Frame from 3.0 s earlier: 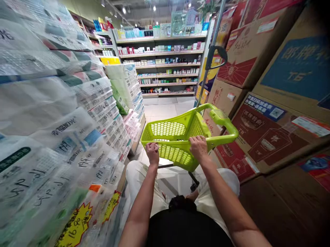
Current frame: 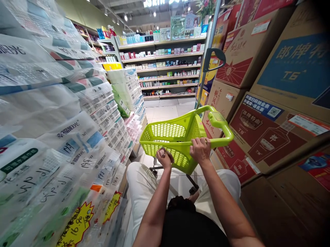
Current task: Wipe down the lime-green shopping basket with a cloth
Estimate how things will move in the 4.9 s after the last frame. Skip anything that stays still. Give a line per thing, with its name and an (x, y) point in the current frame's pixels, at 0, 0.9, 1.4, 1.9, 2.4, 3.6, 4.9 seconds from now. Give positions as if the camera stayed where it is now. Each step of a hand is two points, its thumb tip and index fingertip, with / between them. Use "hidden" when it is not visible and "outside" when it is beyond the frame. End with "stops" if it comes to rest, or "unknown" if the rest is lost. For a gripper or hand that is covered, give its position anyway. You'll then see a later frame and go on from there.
lime-green wheeled shopping basket: (174, 138) (176, 138) (176, 137) (177, 137) (177, 137) (178, 137) (182, 139)
small pinkish-gray cloth: (166, 153) (173, 152) (178, 151) (187, 151) (197, 153) (191, 159) (170, 149)
right hand: (192, 145)/(191, 141) (193, 145)/(192, 141) (195, 145)/(192, 140) (204, 146)/(199, 138) (209, 146)/(203, 137) (215, 141)/(208, 137) (194, 142)/(192, 143)

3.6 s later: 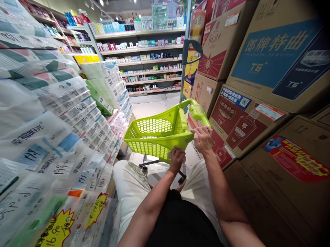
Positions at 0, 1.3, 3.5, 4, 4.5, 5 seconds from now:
lime-green wheeled shopping basket: (161, 133) (166, 135) (168, 136) (170, 135) stops
small pinkish-gray cloth: (175, 153) (154, 146) hidden (146, 164) (144, 162) (138, 149)
left hand: (182, 155)/(186, 154) (153, 149)/(158, 144) unknown
right hand: (195, 134)/(188, 131) (177, 137)/(176, 137) (174, 142)/(174, 141) (169, 142)/(169, 144) (161, 147)/(162, 149) (165, 147)/(167, 151)

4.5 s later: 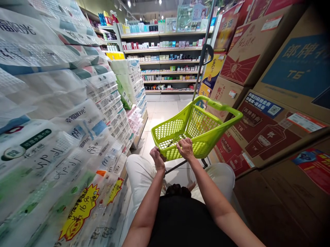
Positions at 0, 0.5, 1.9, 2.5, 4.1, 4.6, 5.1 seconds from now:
small pinkish-gray cloth: (159, 154) (155, 141) (153, 135) (160, 145) (162, 150) (167, 157) (171, 158)
left hand: (155, 150)/(156, 147) (157, 142)/(155, 140) (157, 134)/(154, 134) (157, 140)/(158, 138) (161, 147)/(162, 147) (165, 152)/(165, 152) (170, 156)/(169, 158)
right hand: (177, 143)/(177, 145) (181, 143)/(182, 148) (178, 150)/(178, 154) (180, 150)/(181, 154) stops

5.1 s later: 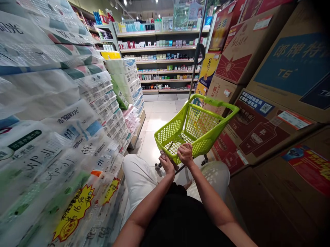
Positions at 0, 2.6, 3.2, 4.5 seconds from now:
lime-green wheeled shopping basket: (186, 132) (180, 134) (178, 135) (176, 134)
small pinkish-gray cloth: (167, 159) (157, 153) (157, 148) hidden
left hand: (166, 157)/(165, 159) (155, 150)/(155, 154) (157, 148)/(157, 149) unknown
right hand: (178, 151)/(179, 155) (175, 150)/(178, 158) (174, 151)/(177, 158) (184, 154)/(188, 161)

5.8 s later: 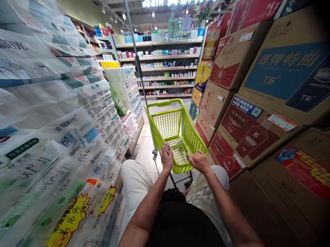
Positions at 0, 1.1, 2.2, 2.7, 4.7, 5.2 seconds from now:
small pinkish-gray cloth: (167, 148) (155, 137) (145, 128) (144, 129) (158, 139) (169, 152)
left hand: (169, 148)/(166, 146) (160, 138)/(156, 138) (146, 126)/(144, 126) (145, 126)/(144, 127) (159, 142)/(159, 139) (169, 152)/(168, 147)
right hand: (188, 156)/(189, 161) (180, 159)/(181, 165) (176, 155)/(177, 161) (171, 142)/(165, 143) (178, 133)/(170, 141) (183, 135)/(174, 142)

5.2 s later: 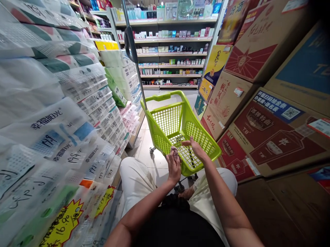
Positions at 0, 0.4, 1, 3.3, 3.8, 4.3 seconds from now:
small pinkish-gray cloth: (174, 152) (184, 159) (181, 164) (162, 142) (160, 141) (158, 142)
left hand: (174, 153)/(172, 147) (182, 165)/(187, 157) (184, 170)/(186, 168) (160, 142)/(158, 140) (159, 142)/(157, 140) (156, 141)/(153, 139)
right hand: (192, 135)/(179, 142) (195, 137)/(182, 144) (204, 140)/(188, 146) (186, 154)/(184, 154) (182, 148)/(180, 148) (186, 149)/(185, 150)

